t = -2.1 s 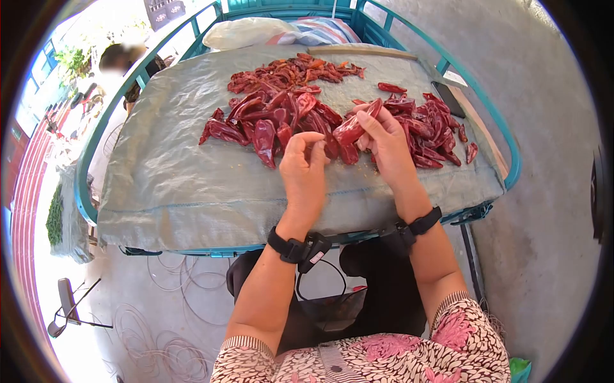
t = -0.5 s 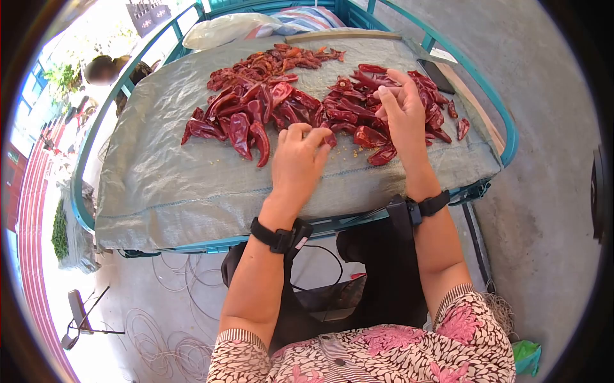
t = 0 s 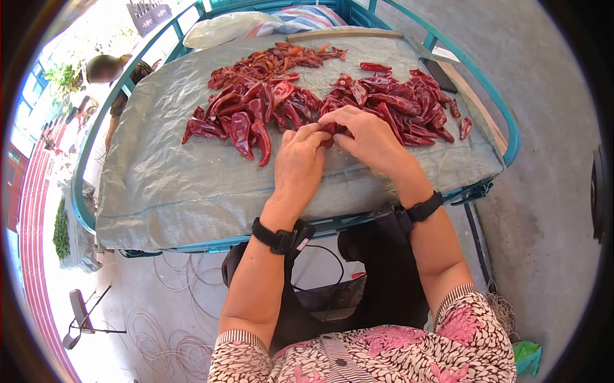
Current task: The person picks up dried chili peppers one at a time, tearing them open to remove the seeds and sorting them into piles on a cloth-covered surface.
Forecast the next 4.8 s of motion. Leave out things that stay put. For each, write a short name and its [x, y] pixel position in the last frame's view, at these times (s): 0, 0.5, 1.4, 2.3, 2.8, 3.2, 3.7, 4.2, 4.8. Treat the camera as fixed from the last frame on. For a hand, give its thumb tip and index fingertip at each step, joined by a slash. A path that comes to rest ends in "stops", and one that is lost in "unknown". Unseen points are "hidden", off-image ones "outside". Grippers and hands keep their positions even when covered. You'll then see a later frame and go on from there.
short dried red chili: [330, 131] [354, 82] hidden hidden hidden hidden hidden hidden hidden
wide dried red chili: hidden hidden hidden [306, 111] [390, 89] hidden hidden hidden hidden
dark red dried chili: hidden hidden hidden hidden hidden hidden [302, 109] [337, 86] [337, 88]
left hand: [319, 148]/[327, 137] [297, 142]/[297, 121] [301, 145]/[297, 132] [302, 135]/[285, 113] [301, 136]/[284, 128] [299, 138]/[283, 125] [298, 136]/[297, 121] [279, 134]/[271, 116] [287, 142]/[276, 121]
right hand: [339, 134]/[325, 121] [360, 91]/[363, 74] [315, 103]/[313, 96] [324, 118]/[317, 111] [377, 78]/[384, 72] [317, 115]/[321, 107] [309, 115]/[307, 95] [342, 85]/[345, 71] [298, 126]/[294, 117]

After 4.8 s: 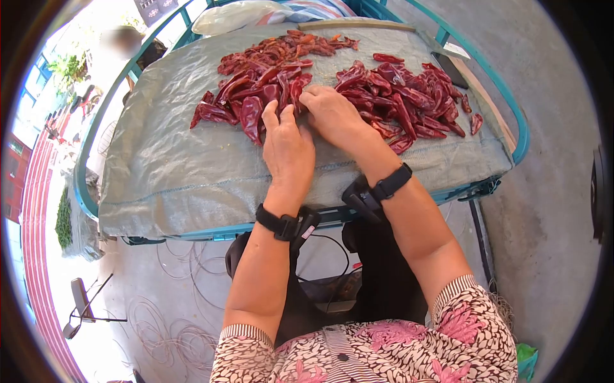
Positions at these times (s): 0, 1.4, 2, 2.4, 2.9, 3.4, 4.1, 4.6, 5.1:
tapered dried red chili: hidden hidden hidden hidden hidden [282, 102] [282, 102] [308, 90] hidden
left hand: [300, 128]/[289, 107] [299, 127]/[296, 108] [309, 128]/[289, 105] [303, 128]/[285, 108] [280, 125]/[269, 107] [275, 128]/[266, 114] [273, 128]/[264, 119] [289, 116]/[284, 109] [275, 106]/[280, 101]
right hand: [310, 112]/[306, 103] [326, 83]/[326, 86] [331, 98]/[326, 84] [318, 105]/[310, 93] [296, 114]/[294, 97] [337, 77]/[344, 61] [303, 127]/[298, 119] [321, 101]/[315, 73] [357, 82]/[353, 58]

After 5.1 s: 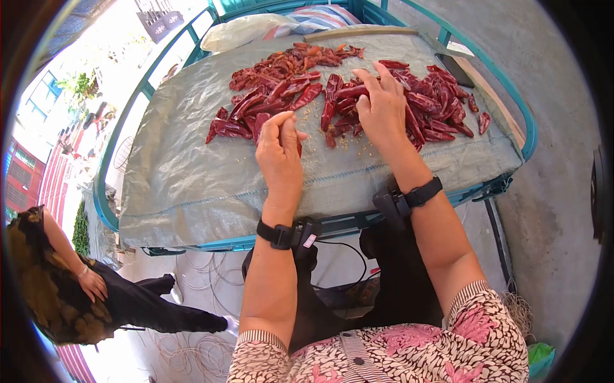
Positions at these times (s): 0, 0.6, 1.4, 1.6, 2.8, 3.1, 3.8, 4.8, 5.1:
small dried red chili: [297, 146] [303, 112] hidden hidden hidden hidden hidden hidden hidden
broad dark dried chili: hidden hidden [320, 113] [322, 119] [329, 138] stops
handful of dried red chilies: hidden hidden hidden hidden [294, 97] [296, 100] [300, 78] [330, 92] [307, 108]
left hand: [287, 120]/[291, 115] [262, 126]/[252, 117] [311, 132]/[302, 118] [305, 134]/[294, 119] [314, 125]/[307, 127] [313, 129]/[309, 130] [295, 124]/[280, 117] [309, 125]/[296, 112] [305, 122]/[297, 111]
right hand: [364, 91]/[357, 68] [323, 122]/[313, 100] [323, 125]/[323, 94] [326, 117]/[329, 92] [312, 87]/[299, 66] [307, 99]/[285, 75] [299, 75]/[301, 69] [329, 103]/[334, 83] [317, 112]/[311, 91]

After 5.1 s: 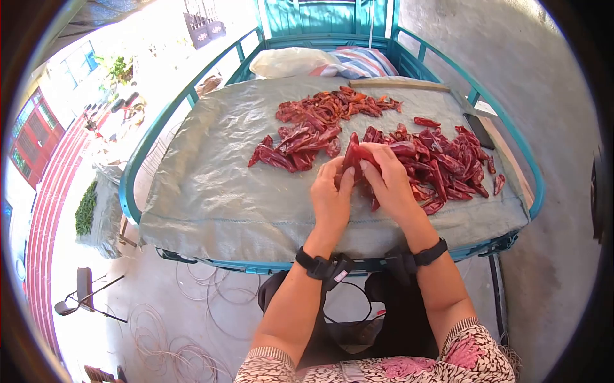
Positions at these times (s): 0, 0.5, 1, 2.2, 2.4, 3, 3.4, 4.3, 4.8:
handful of dried red chilies: [355, 156] [382, 145] [361, 166] hidden hidden hidden hidden hidden hidden
wrinkled dried red chili: hidden hidden hidden hidden hidden [345, 141] [360, 151] [377, 148] hidden
flat dried red chili: hidden hidden hidden hidden hidden hidden [328, 162] [348, 164] hidden
left hand: [350, 169]/[344, 157] [338, 171]/[327, 151] [362, 177]/[356, 169] [330, 178]/[320, 164] [329, 177]/[321, 163] [332, 176]/[317, 154] [325, 165]/[327, 163] [322, 173]/[316, 162] [329, 176]/[327, 167]
right hand: [365, 162]/[363, 143] [368, 150]/[371, 139] [365, 146]/[362, 145] [343, 147]/[331, 121] [338, 155]/[318, 133] [343, 152]/[339, 131] [361, 153]/[362, 143] [371, 146]/[374, 134] [321, 141]/[324, 128]

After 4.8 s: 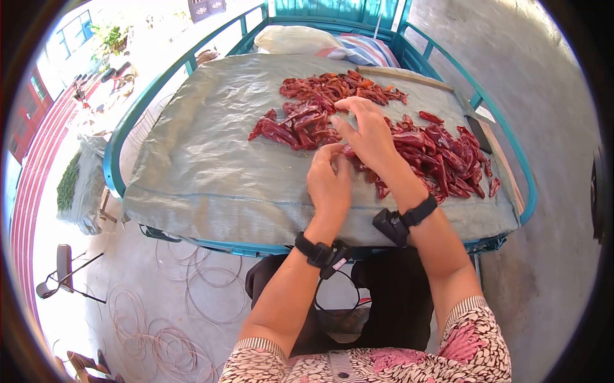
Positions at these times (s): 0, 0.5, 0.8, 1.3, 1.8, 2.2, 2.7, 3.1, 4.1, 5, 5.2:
pointed dried red chili: hidden hidden hidden [305, 131] [332, 127] [362, 115] hidden hidden hidden hidden hidden
dark red dried chili: hidden hidden hidden hidden hidden [328, 147] [339, 145] [347, 141] hidden hidden hidden
left hand: [339, 157]/[338, 148] [334, 159]/[334, 151] [332, 159]/[327, 146] [326, 155]/[314, 140] [320, 149]/[297, 128] [321, 146]/[318, 138] [336, 152]/[332, 140] [343, 154]/[334, 136] [323, 158]/[303, 140] [321, 157]/[308, 143] [326, 154]/[318, 142]
right hand: [336, 120]/[340, 107] [302, 109]/[308, 104] [302, 117]/[309, 106] [311, 129]/[312, 122] [334, 144]/[332, 135] [360, 140]/[358, 126] [359, 148]/[354, 139] [366, 140]/[370, 123] [333, 143]/[328, 125] [340, 124]/[342, 118] [339, 134]/[340, 127]

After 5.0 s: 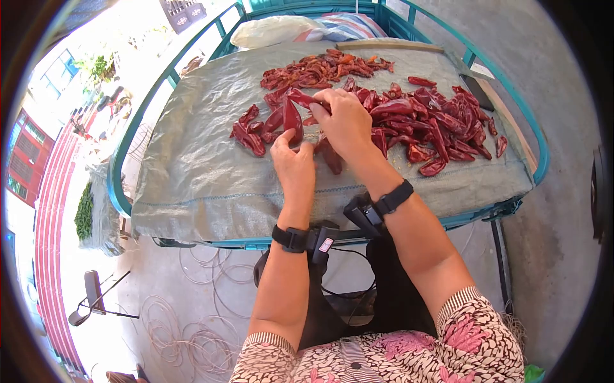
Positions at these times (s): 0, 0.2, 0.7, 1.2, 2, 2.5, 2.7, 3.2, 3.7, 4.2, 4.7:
narrow dried red chili: [306, 100] [305, 109] [319, 98] hidden hidden hidden hidden hidden hidden hidden hidden
large dried red chili: [292, 120] [290, 119] [292, 121] [332, 131] [333, 117] hidden hidden hidden hidden hidden hidden
maroon dried chili: hidden hidden hidden [276, 119] [286, 125] [323, 130] [329, 137] hidden hidden hidden hidden
small dark dried chili: hidden hidden hidden hidden hidden hidden [295, 130] [313, 136] [300, 135] [346, 111] hidden
cluster of dried red chilies: [249, 139] [249, 139] [249, 139] [249, 139] [249, 139] [249, 139] [249, 139] [249, 139] [249, 139] [248, 129] [295, 121]
left hand: [304, 143]/[291, 131] [307, 138]/[299, 129] [299, 135]/[295, 131] [316, 140]/[311, 133] [280, 139]/[266, 118] [306, 141]/[311, 121] [292, 133]/[288, 110] [315, 137]/[309, 128] [307, 131]/[299, 126] [267, 147]/[253, 137] [291, 127]/[289, 122]
right hand: [314, 106]/[317, 100] [314, 116]/[315, 109] [333, 107]/[334, 98] [326, 113]/[336, 104] [350, 109]/[349, 92] [322, 132]/[319, 110] [330, 115]/[330, 98] [322, 123]/[318, 113] [313, 133]/[306, 120] [341, 111]/[338, 93] [319, 117]/[321, 92]

